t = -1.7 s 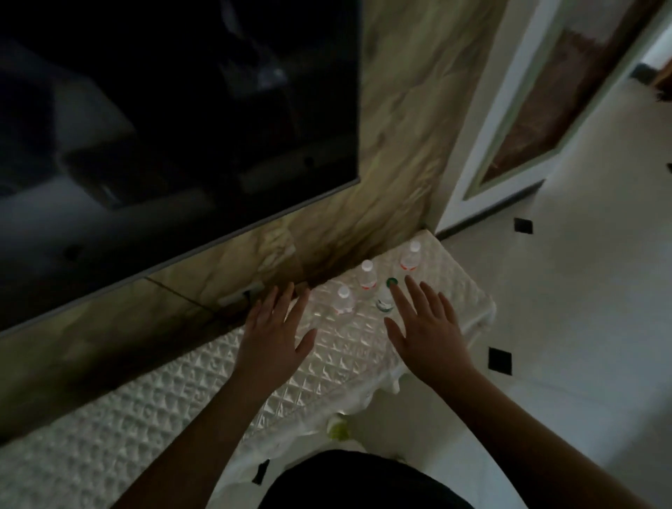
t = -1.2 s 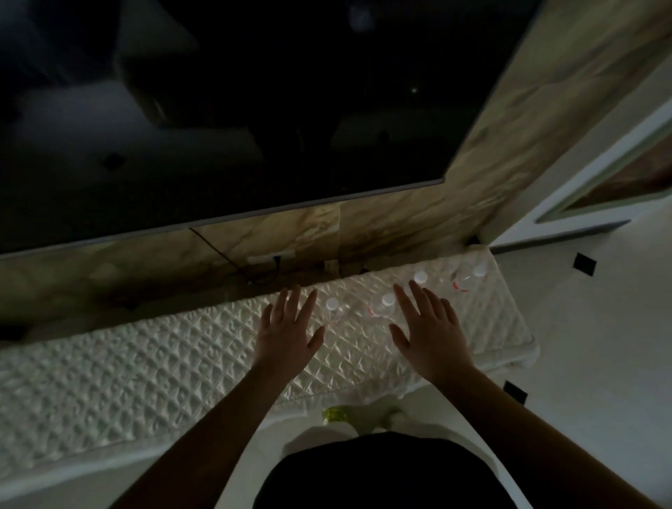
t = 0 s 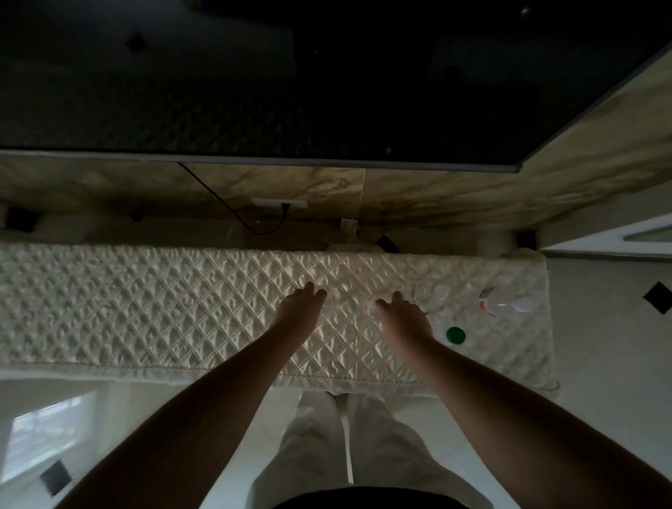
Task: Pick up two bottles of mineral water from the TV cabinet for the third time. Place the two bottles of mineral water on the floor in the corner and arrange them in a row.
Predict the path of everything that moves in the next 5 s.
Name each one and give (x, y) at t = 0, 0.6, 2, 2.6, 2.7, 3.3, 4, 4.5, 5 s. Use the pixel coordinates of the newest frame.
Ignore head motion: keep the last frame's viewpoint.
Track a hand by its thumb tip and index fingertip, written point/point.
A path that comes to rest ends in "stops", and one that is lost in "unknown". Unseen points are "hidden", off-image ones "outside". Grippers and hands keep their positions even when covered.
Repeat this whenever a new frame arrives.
clear water bottle with white cap: (327, 307) (290, 333) outside outside outside outside outside outside outside
clear water bottle with white cap: (375, 310) (390, 327) outside outside outside outside outside outside outside
left hand: (311, 309)/(320, 292) (279, 334)/(276, 308) outside outside outside outside outside outside outside
right hand: (391, 322)/(381, 300) (386, 332)/(391, 307) outside outside outside outside outside outside outside

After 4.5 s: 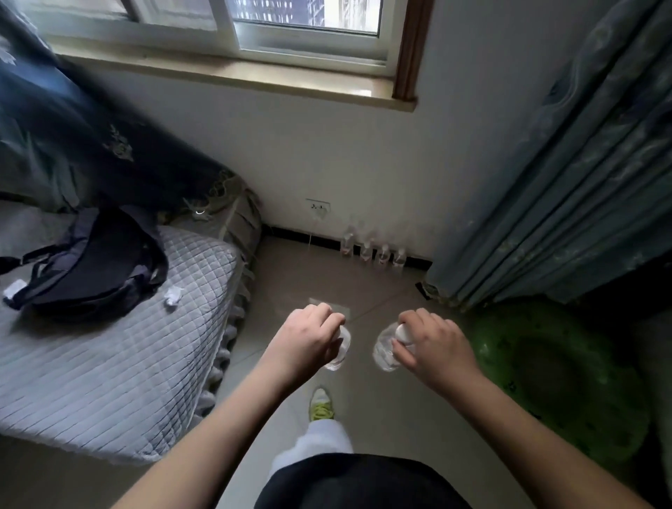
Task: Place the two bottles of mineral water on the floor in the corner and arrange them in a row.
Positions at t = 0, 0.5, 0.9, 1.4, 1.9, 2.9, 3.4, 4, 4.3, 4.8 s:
clear water bottle with white cap: (338, 349) (336, 240) (346, 219) (341, 245) (345, 260) stops
clear water bottle with white cap: (391, 346) (377, 249) (380, 223) (361, 244) (359, 265) stops
left hand: (331, 339)/(331, 328) (324, 239)/(329, 230) (338, 221)/(341, 211) (339, 246)/(339, 240) (346, 259)/(347, 253) (344, 260)/(346, 250) (342, 258)/(345, 250) (333, 254)/(333, 246) (331, 253)/(329, 249) (340, 239)/(341, 229)
right hand: (395, 342)/(407, 335) (381, 247)/(390, 242) (380, 224)/(385, 218) (359, 240)/(364, 234) (359, 260)/(360, 253) (361, 259)/(362, 256) (360, 257)/(364, 255) (366, 252)/(368, 248) (368, 253)/(372, 246) (380, 254)/(394, 240)

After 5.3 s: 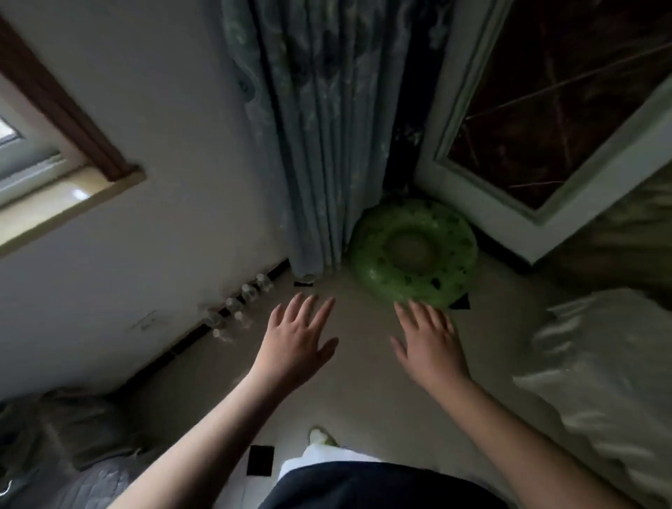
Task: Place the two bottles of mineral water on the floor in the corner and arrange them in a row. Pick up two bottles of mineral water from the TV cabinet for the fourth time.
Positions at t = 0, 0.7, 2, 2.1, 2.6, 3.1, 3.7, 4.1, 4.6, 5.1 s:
left hand: (336, 339)/(327, 300) outside unknown
right hand: (394, 342)/(402, 314) outside unknown

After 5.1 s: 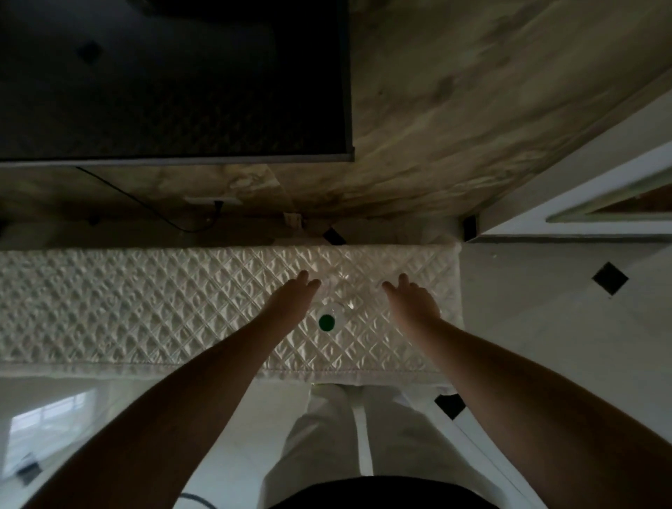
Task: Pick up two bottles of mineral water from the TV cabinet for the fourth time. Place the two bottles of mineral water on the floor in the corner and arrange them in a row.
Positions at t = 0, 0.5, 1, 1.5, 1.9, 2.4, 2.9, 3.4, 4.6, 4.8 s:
white-capped water bottle with red label: (316, 290) (302, 300) (234, 385) outside outside outside outside outside outside outside
white-capped water bottle with red label: (387, 297) (394, 307) (398, 354) (252, 483) outside outside outside outside outside outside
left hand: (296, 299)/(314, 278) (293, 306)/(291, 287) (221, 399)/(206, 375) outside outside outside outside outside outside outside
right hand: (399, 309)/(387, 283) (405, 316)/(400, 300) (395, 381)/(387, 356) outside/(218, 498) outside outside outside outside outside outside

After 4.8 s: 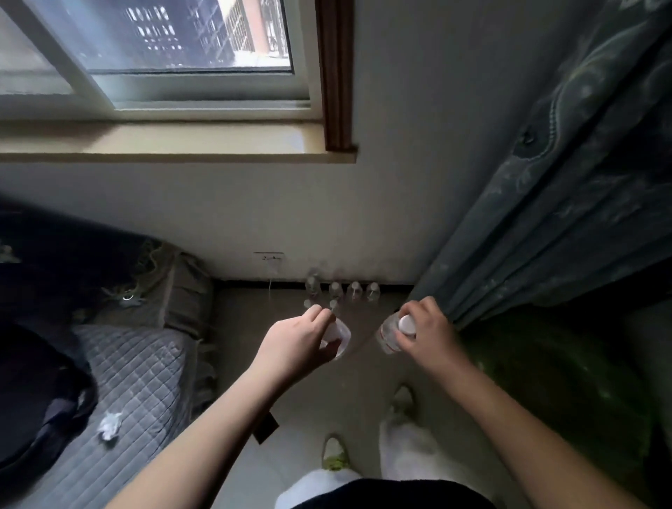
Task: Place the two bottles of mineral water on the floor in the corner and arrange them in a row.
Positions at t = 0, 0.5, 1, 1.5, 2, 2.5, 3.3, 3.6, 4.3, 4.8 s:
white-capped water bottle with red label: (336, 337) (344, 306) (354, 306) (356, 311) stops
white-capped water bottle with red label: (395, 333) (384, 293) (370, 304) (370, 311) stops
left hand: (333, 344)/(322, 332) (347, 310)/(340, 301) (356, 307)/(351, 299) (356, 312)/(355, 302) (351, 314)/(355, 304) (357, 312)/(355, 301) (355, 305)/(349, 301) (359, 301)/(351, 291) (350, 388)/(348, 343) outside
right hand: (394, 331)/(401, 319) (383, 290)/(387, 283) (372, 300)/(370, 293) (372, 310)/(362, 300) (375, 312)/(370, 305) (372, 312)/(372, 302) (378, 296)/(383, 294) (392, 306)/(394, 295) (441, 413)/(456, 380) outside

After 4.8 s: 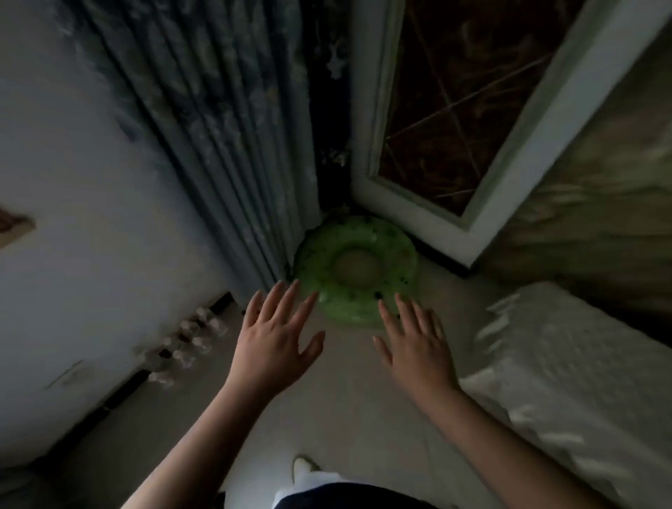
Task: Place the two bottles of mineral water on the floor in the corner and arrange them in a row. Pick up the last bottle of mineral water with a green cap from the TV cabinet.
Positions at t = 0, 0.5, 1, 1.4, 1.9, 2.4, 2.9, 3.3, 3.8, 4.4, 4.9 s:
left hand: (323, 332)/(313, 291) outside outside outside unknown
right hand: (378, 338)/(387, 315) outside outside outside unknown

